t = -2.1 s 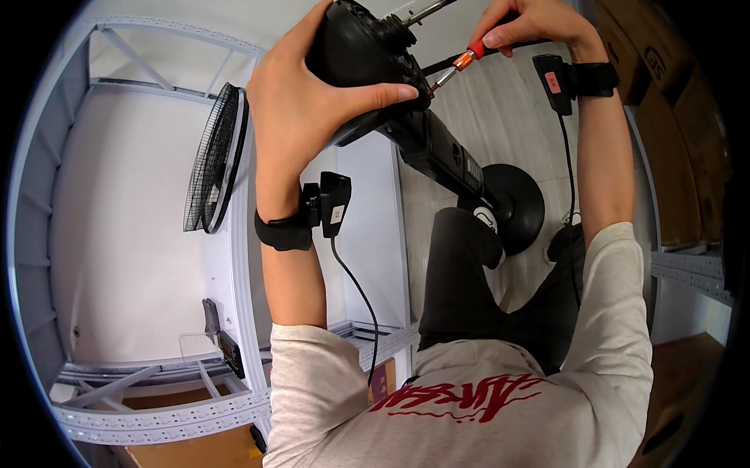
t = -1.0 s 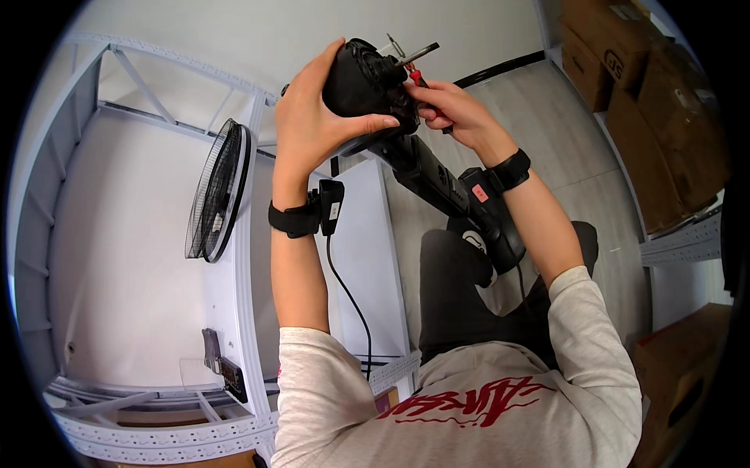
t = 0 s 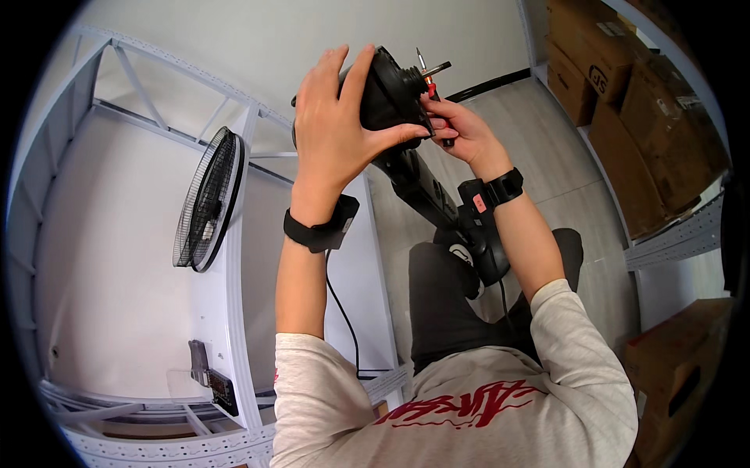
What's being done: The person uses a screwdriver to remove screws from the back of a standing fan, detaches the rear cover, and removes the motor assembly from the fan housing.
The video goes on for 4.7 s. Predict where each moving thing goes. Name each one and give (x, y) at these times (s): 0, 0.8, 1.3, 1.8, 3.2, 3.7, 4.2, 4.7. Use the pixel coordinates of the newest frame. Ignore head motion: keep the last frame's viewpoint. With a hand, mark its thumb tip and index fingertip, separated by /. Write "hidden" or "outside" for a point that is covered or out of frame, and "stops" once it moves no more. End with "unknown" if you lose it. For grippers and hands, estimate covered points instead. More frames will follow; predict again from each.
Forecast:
red and black screwdriver: (431, 89) (432, 85) (500, 61) hidden (305, 193) hidden hidden hidden
round black vented motor cover: (398, 91) (398, 90) (473, 54) (454, 100) (209, 279) (222, 273) (224, 277) (232, 274)
small metal screwdriver bit: (420, 55) (414, 39) (501, 21) hidden (289, 142) hidden hidden hidden
left hand: (415, 127)/(376, 52) (418, 113)/(375, 47) (407, 121)/(368, 47) (428, 157)/(381, 70) (298, 306)/(212, 212) (322, 271)/(203, 243) (327, 273)/(203, 251) (330, 277)/(203, 255)
right hand: (427, 100)/(416, 96) (412, 127)/(409, 69) (474, 95)/(463, 61) (476, 177)/(471, 80) (287, 219)/(278, 213) (319, 189)/(282, 201) (330, 189)/(285, 206) (324, 189)/(290, 198)

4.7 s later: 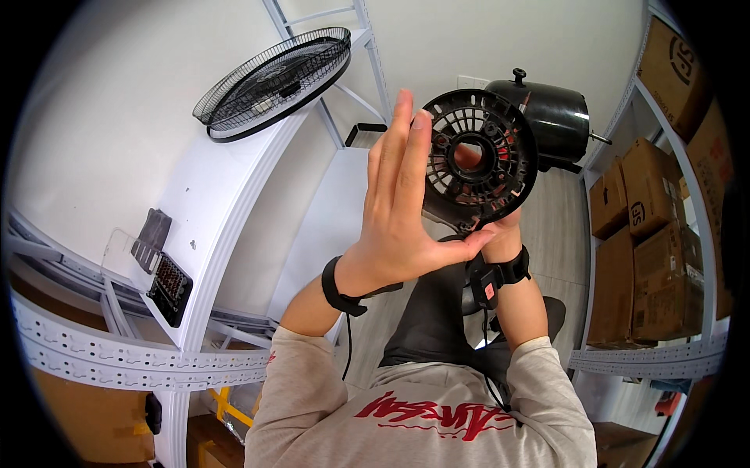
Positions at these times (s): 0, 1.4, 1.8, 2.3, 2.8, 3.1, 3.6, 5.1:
red and black screwdriver: hidden (544, 174) (624, 189) (585, 178) (564, 175) (535, 176) (545, 193) (539, 168)
black plastic motor housing: (547, 121) (547, 121) (547, 121) (522, 112) (513, 109) (501, 107) (515, 111) (524, 83)
black fan stand with motor: (526, 199) (526, 199) (526, 199) (526, 199) (526, 199) (510, 206) (526, 222) (516, 183)
small metal screwdriver bit: hidden (561, 131) (654, 172) (610, 152) (581, 149) hidden hidden hidden
left hand: (478, 228)/(417, 106) (330, 37)/(326, 31) (542, 158)/(518, 71) (515, 126)/(488, 84) (513, 180)/(490, 144) (520, 189)/(496, 150) (531, 200)/(512, 154) (527, 175)/(511, 144)
right hand: (497, 151)/(450, 132) (510, 181)/(499, 173) (603, 170)/(598, 161) (558, 165)/(559, 162) (555, 166)/(543, 161) (524, 172)/(515, 168) (533, 193)/(528, 184) (533, 162)/(526, 167)

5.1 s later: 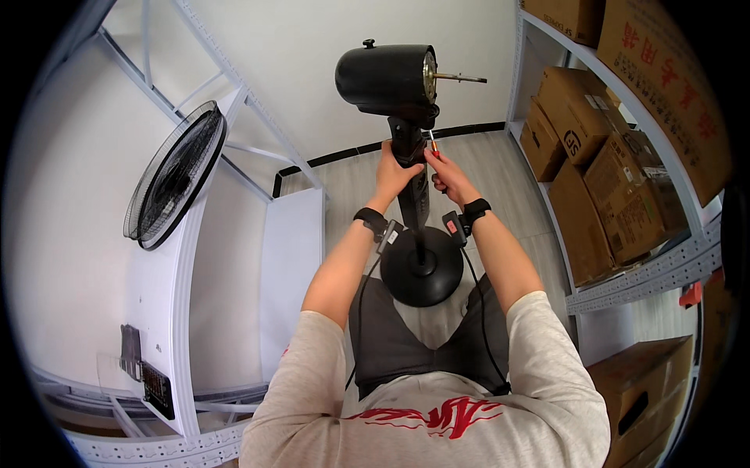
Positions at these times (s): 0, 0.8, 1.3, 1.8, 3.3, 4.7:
red and black screwdriver: (436, 153) (448, 173) (471, 195) (450, 199) (440, 89) (426, 89)
black plastic motor housing: (386, 77) (383, 90) (438, 95) (397, 105) (384, 109) (385, 109)
black fan stand with motor: (411, 181) (422, 197) (444, 212) (420, 220) (413, 216) (413, 216)
left hand: (423, 167)/(397, 144) (405, 194)/(414, 170) (431, 203)/(437, 180) (409, 213)/(412, 182) (381, 167)/(341, 91) (398, 176)/(346, 91)
right hand: (426, 150)/(423, 157) (431, 184)/(434, 172) (457, 200)/(456, 193) (436, 204)/(434, 199) (426, 107)/(410, 79) (428, 125)/(399, 69)

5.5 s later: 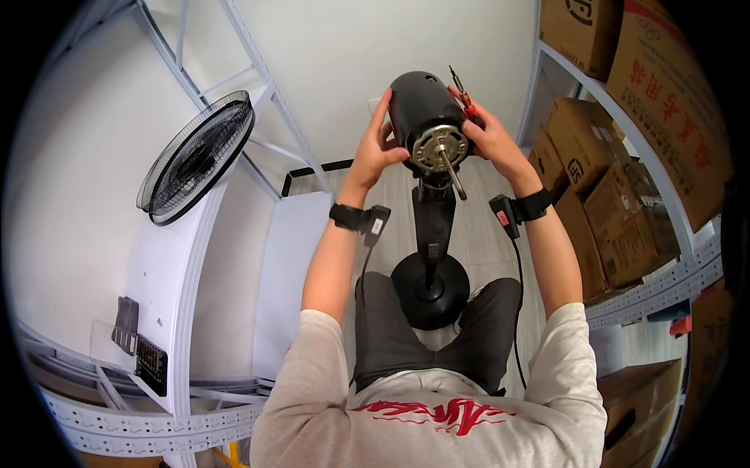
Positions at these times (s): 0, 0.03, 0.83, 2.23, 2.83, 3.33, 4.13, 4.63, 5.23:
red and black screwdriver: (470, 109) (469, 107) (481, 102) (487, 168) (471, 183) (463, 195) (460, 181) (451, 177) (441, 172)
black plastic motor housing: (424, 108) (424, 105) (420, 95) (208, 123) (201, 111) stops
black fan stand with motor: (434, 216) (434, 216) (434, 216) (434, 216) (434, 216) (434, 227) (434, 204) (428, 207) (419, 193)
small metal screwdriver bit: (451, 70) (452, 69) (469, 71) hidden hidden hidden hidden hidden hidden
left hand: (410, 156)/(388, 90) (408, 151)/(388, 88) (394, 124)/(385, 83) (180, 129)/(168, 136) (407, 191)/(390, 161) (439, 216)/(425, 181) (443, 198)/(421, 176) (431, 209)/(414, 186) (412, 209)/(401, 179)
right hand: (458, 123)/(451, 93) (456, 117)/(450, 91) (483, 94)/(460, 104) (486, 172)/(475, 175) (463, 181)/(457, 182) (450, 195)/(448, 185) (451, 176)/(445, 182) (444, 178)/(439, 188) (430, 166)/(429, 178)

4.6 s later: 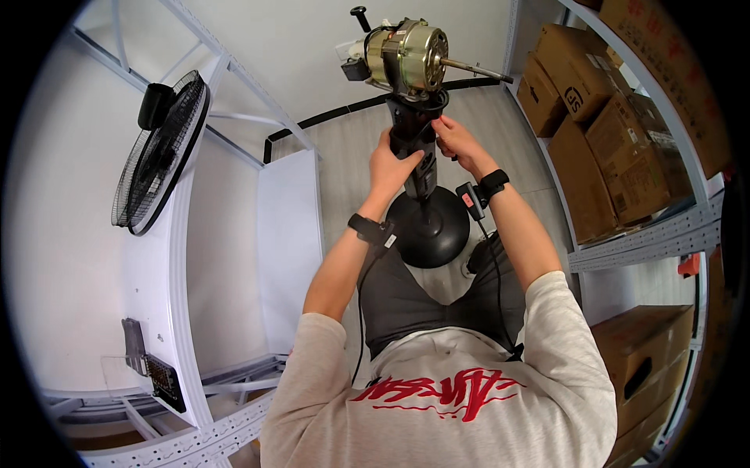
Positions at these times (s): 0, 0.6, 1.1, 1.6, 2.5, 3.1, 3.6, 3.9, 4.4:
red and black screwdriver: (438, 113) (426, 109) (426, 133) (420, 127) (424, 139) (475, 137) (450, 148) (459, 153) (454, 160)
black fan stand with motor: (416, 152) (402, 138) (399, 140) (389, 141) (389, 151) (441, 153) (419, 167) (412, 161) (403, 152)
small metal screwdriver bit: hidden hidden hidden hidden (423, 108) (466, 105) (437, 116) (449, 121) (429, 127)
left hand: (420, 152)/(397, 130) (399, 155)/(381, 124) (406, 164)/(410, 128) (412, 155)/(374, 132) (391, 168)/(380, 127) (449, 161)/(421, 131) (431, 169)/(396, 145) (426, 162)/(389, 144) (417, 149)/(378, 144)
right hand: (430, 116)/(426, 128) (412, 104)/(413, 118) (402, 140)/(414, 132) (403, 130)/(401, 125) (390, 153)/(412, 137) (460, 144)/(457, 136) (438, 151)/(436, 155) (445, 163)/(445, 155) (452, 173)/(448, 160)

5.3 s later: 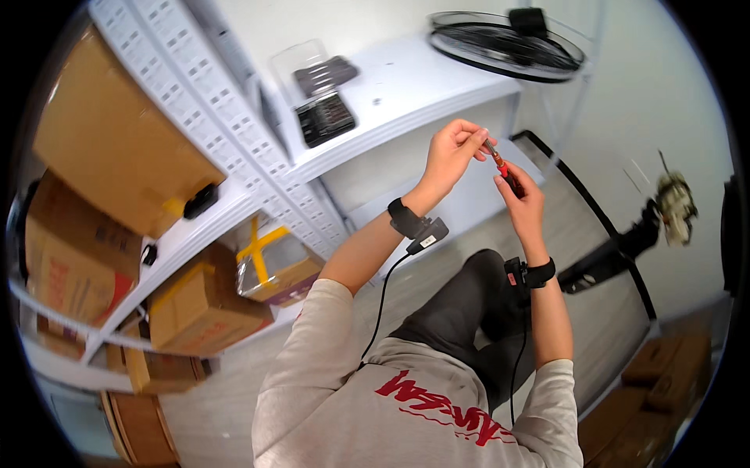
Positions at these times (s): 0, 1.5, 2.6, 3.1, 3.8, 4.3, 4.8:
red and black screwdriver: (504, 170) (420, 141) (426, 143) (427, 147) (436, 154) (503, 150) (624, 242)
small metal screwdriver bit: hidden hidden hidden hidden hidden (472, 138) (601, 221)
left hand: (481, 131)/(482, 132) (336, 105)/(331, 104) (335, 107)/(329, 107) (334, 109)/(330, 109) (345, 106)/(341, 107) (465, 125)/(466, 128) (600, 203)/(601, 212)
right hand: (497, 177)/(500, 163) (418, 146)/(417, 147) (425, 147)/(424, 149) (425, 152)/(425, 153) (433, 157)/(432, 158) (481, 154)/(482, 147) (602, 227)/(599, 224)

